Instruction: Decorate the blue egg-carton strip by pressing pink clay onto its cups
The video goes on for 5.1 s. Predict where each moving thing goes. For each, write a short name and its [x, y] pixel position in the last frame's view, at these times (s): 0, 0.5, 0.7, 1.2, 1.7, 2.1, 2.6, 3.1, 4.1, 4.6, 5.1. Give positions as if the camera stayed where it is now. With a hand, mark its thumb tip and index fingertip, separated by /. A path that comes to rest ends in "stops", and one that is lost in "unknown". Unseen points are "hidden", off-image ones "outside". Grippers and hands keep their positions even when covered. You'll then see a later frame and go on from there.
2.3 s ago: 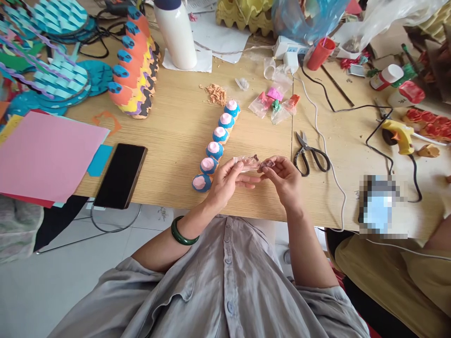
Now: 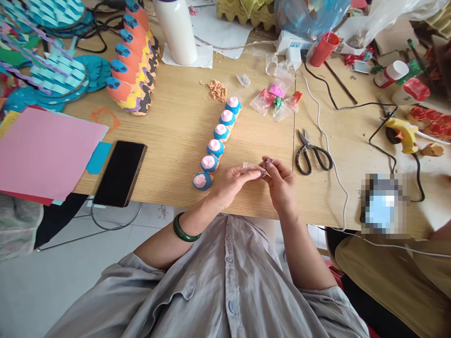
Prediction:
small clear plastic wrapper: [251, 168] [250, 166] [250, 165] [255, 168] [252, 166] [261, 168] [255, 169] [258, 172] [258, 167] [259, 163] [263, 171]
brown clay piece: [267, 162] [272, 163] [270, 163] [275, 158] [264, 160] hidden hidden hidden hidden [287, 155] hidden
left hand: [262, 171]/[266, 173] [262, 170]/[264, 171] [261, 169]/[265, 173] [269, 174]/[272, 172] [262, 167]/[267, 164] [262, 165]/[271, 161] [261, 171]/[271, 171] [263, 182]/[273, 177] [253, 158]/[269, 157] [255, 161]/[270, 160] [261, 180]/[271, 176]
right hand: [267, 162]/[264, 160] [273, 159]/[269, 158] [270, 161]/[267, 159] [277, 158]/[274, 155] [268, 163]/[264, 154] [269, 163]/[263, 155] [267, 169]/[260, 159] [274, 160]/[273, 154] [273, 163]/[269, 153] [284, 158]/[279, 149] [286, 164]/[276, 155]

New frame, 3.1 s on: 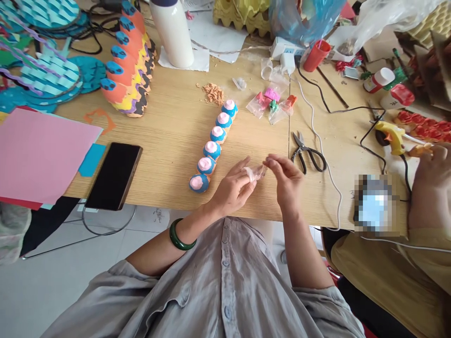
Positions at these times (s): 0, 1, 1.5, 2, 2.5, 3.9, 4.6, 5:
small clear plastic wrapper: [254, 174] [255, 168] [255, 165] [260, 173] [256, 175] [254, 173] [252, 146] [233, 89]
left hand: [260, 184]/[269, 178] [250, 160]/[265, 159] [252, 163]/[266, 162] [258, 181]/[268, 178] [258, 180]/[261, 183] [255, 179]/[266, 176] [254, 148]/[258, 153] [232, 88]/[224, 98]
right hand: [270, 162]/[269, 156] [269, 165]/[265, 155] [280, 160]/[275, 151] [281, 165]/[271, 157] [271, 163]/[261, 161] [272, 167]/[260, 160] [264, 127]/[255, 137] [257, 124]/[248, 134]

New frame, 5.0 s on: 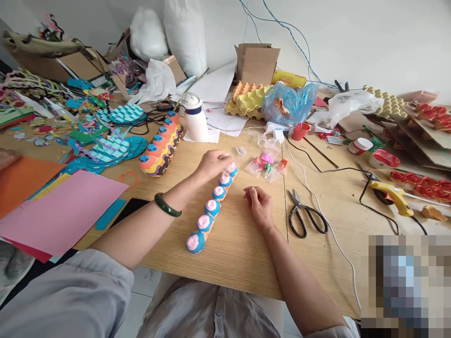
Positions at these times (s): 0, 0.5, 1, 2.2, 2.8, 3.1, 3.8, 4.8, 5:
blue egg-carton strip with pink clay: [215, 202] [215, 202] [215, 202] [215, 202] [215, 202] [215, 202] [215, 202] [226, 218] [227, 216]
small clear plastic wrapper: [230, 161] [244, 137] [255, 138] stops
small wrapped grey clay packet: [241, 150] [241, 150] [241, 150] [241, 150] [241, 150] [241, 151] [252, 153] stops
left hand: [230, 159]/[223, 167] [242, 146]/[246, 140] [253, 143]/[256, 140] [253, 134]/[251, 131] [241, 151]/[248, 150] [245, 148]/[247, 149] [230, 167]/[235, 161] [237, 186]/[242, 180] [248, 194]/[252, 184]
right hand: [250, 187]/[243, 193] [248, 187]/[242, 195] [248, 187]/[241, 196] [249, 185]/[240, 195] [253, 182]/[242, 192] [252, 183]/[240, 192] [259, 181]/[250, 183] [255, 184]/[248, 187] [253, 186]/[245, 195]

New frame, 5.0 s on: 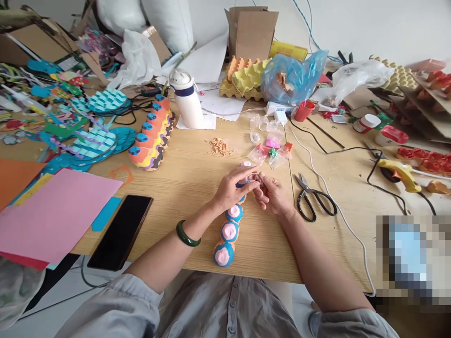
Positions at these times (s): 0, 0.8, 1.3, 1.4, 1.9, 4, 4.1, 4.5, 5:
brown clay piece: [257, 177] [252, 180] [250, 181] [250, 180] [250, 179] hidden hidden [263, 193] [238, 193]
left hand: [256, 181]/[259, 170] [253, 184]/[256, 175] [252, 182]/[254, 177] [251, 182]/[254, 176] [251, 182]/[255, 168] [264, 183]/[269, 167] [262, 181]/[276, 173] [266, 196]/[266, 195] [236, 191]/[242, 188]
right hand: [261, 173]/[253, 183] [256, 178]/[247, 190] [257, 177]/[246, 193] [256, 178]/[247, 193] [256, 177]/[249, 192] [252, 196]/[254, 168] [263, 183]/[257, 161] [291, 166]/[265, 164] [315, 189]/[297, 194]

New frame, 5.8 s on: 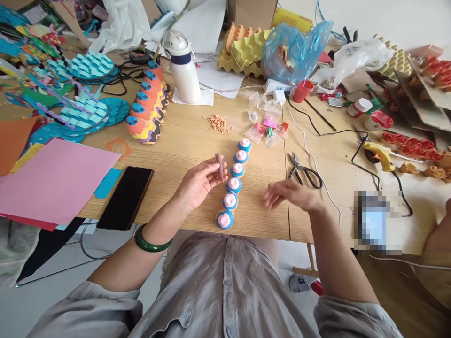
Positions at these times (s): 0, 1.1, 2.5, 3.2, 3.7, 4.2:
brown clay piece: [221, 166] [245, 173] [236, 169] [243, 181] stops
left hand: [220, 165]/[223, 159] [242, 164]/[242, 165] [232, 169]/[231, 162] [244, 180]/[245, 178] [240, 184]/[243, 181] [241, 186]/[244, 178]
right hand: [266, 183]/[263, 198] [283, 143]/[277, 148] [273, 164]/[268, 166] [244, 183]/[245, 179] [242, 185]/[242, 182] [243, 184]/[241, 180]

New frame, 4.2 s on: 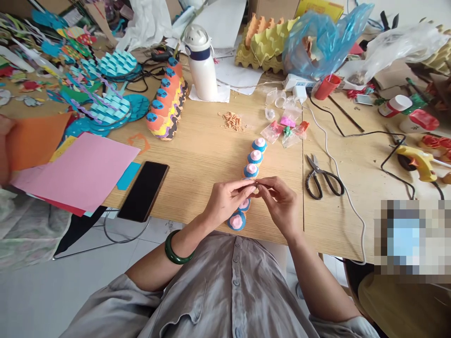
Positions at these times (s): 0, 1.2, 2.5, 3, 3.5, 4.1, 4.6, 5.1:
brown clay piece: [256, 184] [252, 184] [249, 186] hidden hidden [252, 175] [254, 175] [251, 183]
left hand: [255, 188]/[258, 180] [255, 185]/[256, 173] [244, 178]/[249, 175] [235, 150]/[250, 139] unknown
right hand: [258, 186]/[256, 182] [253, 193]/[250, 172] [265, 184]/[254, 180] unknown

